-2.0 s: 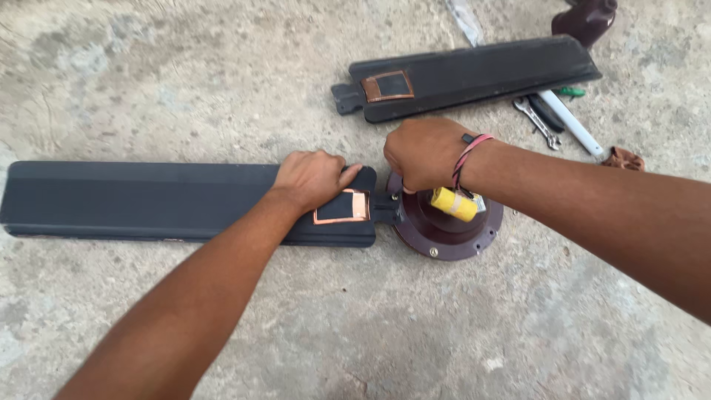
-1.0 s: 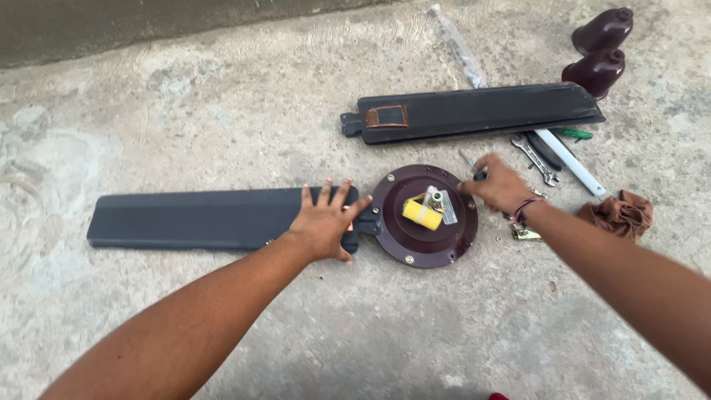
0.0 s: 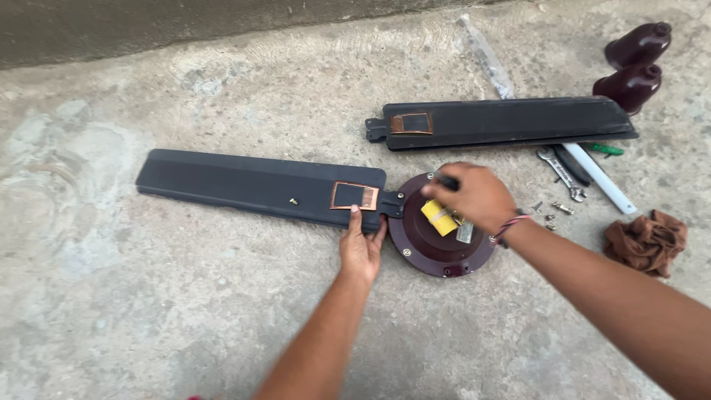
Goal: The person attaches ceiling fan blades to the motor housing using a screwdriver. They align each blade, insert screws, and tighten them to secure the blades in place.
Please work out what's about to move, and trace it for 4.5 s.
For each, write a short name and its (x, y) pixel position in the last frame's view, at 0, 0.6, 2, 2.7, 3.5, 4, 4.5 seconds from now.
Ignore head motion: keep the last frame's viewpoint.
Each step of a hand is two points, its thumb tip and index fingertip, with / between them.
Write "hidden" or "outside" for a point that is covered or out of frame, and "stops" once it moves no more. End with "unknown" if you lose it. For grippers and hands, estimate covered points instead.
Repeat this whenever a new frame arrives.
dark fan blade with copper trim: (264, 189) (256, 165) (244, 183) (250, 168) (255, 155) (252, 162) (252, 165)
black-handled screwdriver: (448, 182) (426, 178) (395, 153) (375, 156) stops
round maroon fan motor housing: (442, 224) (429, 215) (436, 211) stops
left hand: (360, 209)/(362, 211) (344, 199)/(351, 198) (393, 224)/(377, 208) (357, 201)/(364, 196) (359, 198)/(362, 194) (362, 201)/(365, 195) (373, 199)/(373, 197)
right hand: (422, 189)/(439, 183) (411, 183)/(427, 172) (388, 168)/(381, 155) (362, 172)/(366, 165) (361, 167)/(365, 159) (362, 171)/(362, 161) (360, 173)/(362, 164)

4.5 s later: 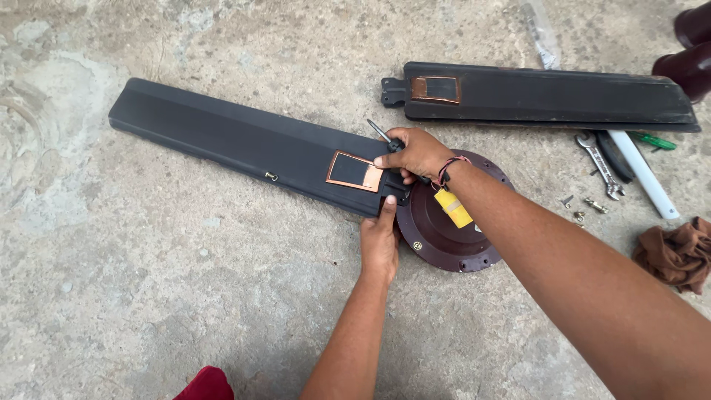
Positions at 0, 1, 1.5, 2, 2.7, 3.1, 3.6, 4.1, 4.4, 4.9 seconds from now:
dark fan blade with copper trim: (253, 147) (253, 163) (246, 142) (248, 139) (254, 139) (256, 140) (258, 145) stops
black-handled screwdriver: (394, 144) (434, 168) (463, 158) (420, 169) (407, 172) (411, 172) (403, 174) (459, 148) (454, 154) (448, 158)
small metal screw: (271, 177) hidden hidden hidden hidden hidden hidden hidden (288, 188) (294, 190)
left hand: (388, 196)/(388, 190) (325, 242)/(367, 161) (327, 224)/(368, 149) (326, 223)/(367, 152) (328, 220)/(369, 153) (328, 220)/(370, 153) (327, 221)/(374, 159) (338, 173)/(344, 140) (296, 185)/(297, 172) (292, 199)/(294, 188)
right hand: (375, 164)/(378, 152) (423, 190)/(427, 178) (456, 168)/(468, 161) (416, 191)/(426, 182) (414, 188)/(419, 181) (410, 188)/(428, 174) (412, 189)/(419, 177) (464, 165)/(453, 149) (456, 171)/(443, 154) (443, 177)/(432, 162)

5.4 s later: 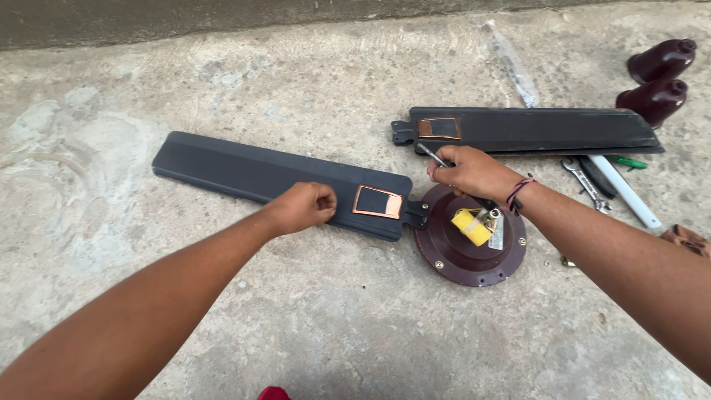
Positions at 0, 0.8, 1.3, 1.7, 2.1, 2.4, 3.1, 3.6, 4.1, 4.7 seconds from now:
black-handled screwdriver: (443, 163) (454, 175) (422, 172) (421, 176) (417, 199) (417, 202) (417, 201) (447, 173) (458, 175) (442, 180)
left hand: (332, 213)/(330, 213) (387, 207)/(397, 207) (400, 183)/(418, 182) (398, 185)/(416, 184) (371, 198)/(379, 204) (353, 202)/(367, 205) (358, 210)/(365, 210) (413, 229)/(407, 211) (402, 216)/(403, 212) (370, 266)/(368, 271)
right hand: (435, 178)/(431, 176) (448, 188)/(444, 174) (408, 193)/(413, 182) (409, 194)/(409, 184) (419, 222)/(416, 213) (419, 224)/(419, 218) (412, 225)/(416, 214) (438, 192)/(437, 179) (457, 187)/(452, 172) (445, 196)/(436, 178)

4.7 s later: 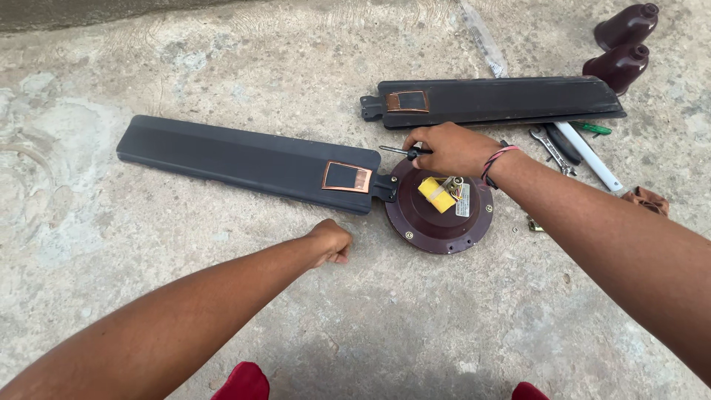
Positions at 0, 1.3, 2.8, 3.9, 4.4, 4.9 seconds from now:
black-handled screwdriver: (413, 152) (413, 160) (409, 166) (403, 150) (401, 139) (397, 136)
left hand: (350, 242)/(348, 248) (322, 231)/(328, 219) (391, 171)/(399, 160) (333, 196)/(351, 147) (403, 163)/(405, 150) (402, 158)/(390, 140)
right hand: (416, 167)/(408, 150) (418, 175)/(406, 157) (415, 172)/(409, 163) (409, 151)/(393, 138) (409, 148)/(396, 123) (392, 147)/(405, 128)

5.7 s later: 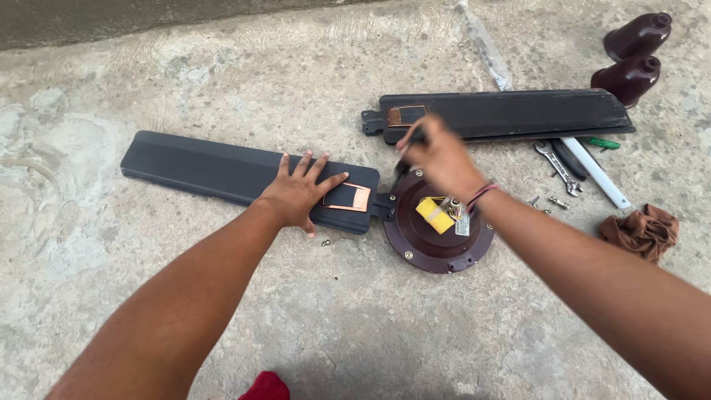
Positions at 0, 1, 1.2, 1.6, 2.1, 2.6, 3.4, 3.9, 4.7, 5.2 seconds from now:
dark fan blade with copper trim: (251, 178) (240, 190) (241, 188) (241, 190) (243, 192) (239, 185) (236, 184) stops
black-handled screwdriver: (410, 152) (434, 185) (436, 183) (433, 183) (418, 139) (410, 158) (402, 172) (391, 185) (391, 180) (396, 173)
left hand: (311, 243)/(347, 174) (307, 238)/(346, 180) (306, 236)/(345, 179) (305, 237)/(346, 180) (358, 214)/(366, 164) (375, 195)/(381, 162) (343, 237)/(366, 158) (346, 243)/(371, 167) stops
right hand: (402, 147)/(408, 137) (415, 210)/(428, 182) (416, 209)/(430, 185) (416, 212)/(427, 183) (409, 123)/(416, 113) (400, 153)/(409, 139) (401, 163)/(402, 150) (391, 188)/(391, 183) (404, 173)/(388, 175) (406, 156)/(406, 149)

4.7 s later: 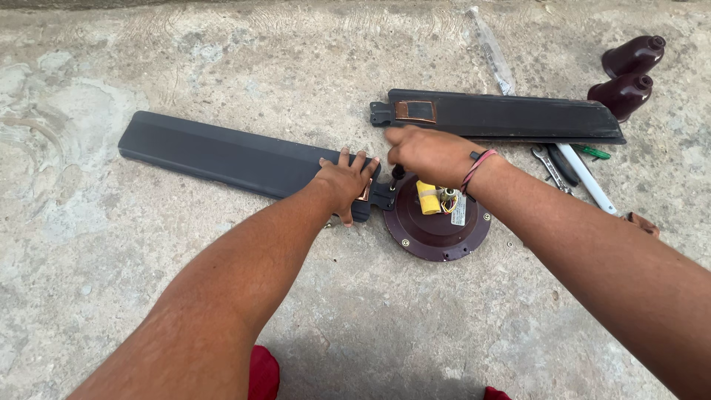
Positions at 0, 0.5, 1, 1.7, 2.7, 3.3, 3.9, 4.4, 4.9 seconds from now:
dark fan blade with copper trim: (251, 162) (250, 162) (247, 162) (239, 182) (252, 155) (243, 174) (240, 187) (245, 177) (243, 184)
right hand: (411, 165)/(396, 166) (413, 149)/(413, 143) (393, 167)/(386, 152) (391, 167)/(382, 161) (402, 155)/(407, 154) (404, 154)/(408, 154) (401, 164)/(404, 161) stops

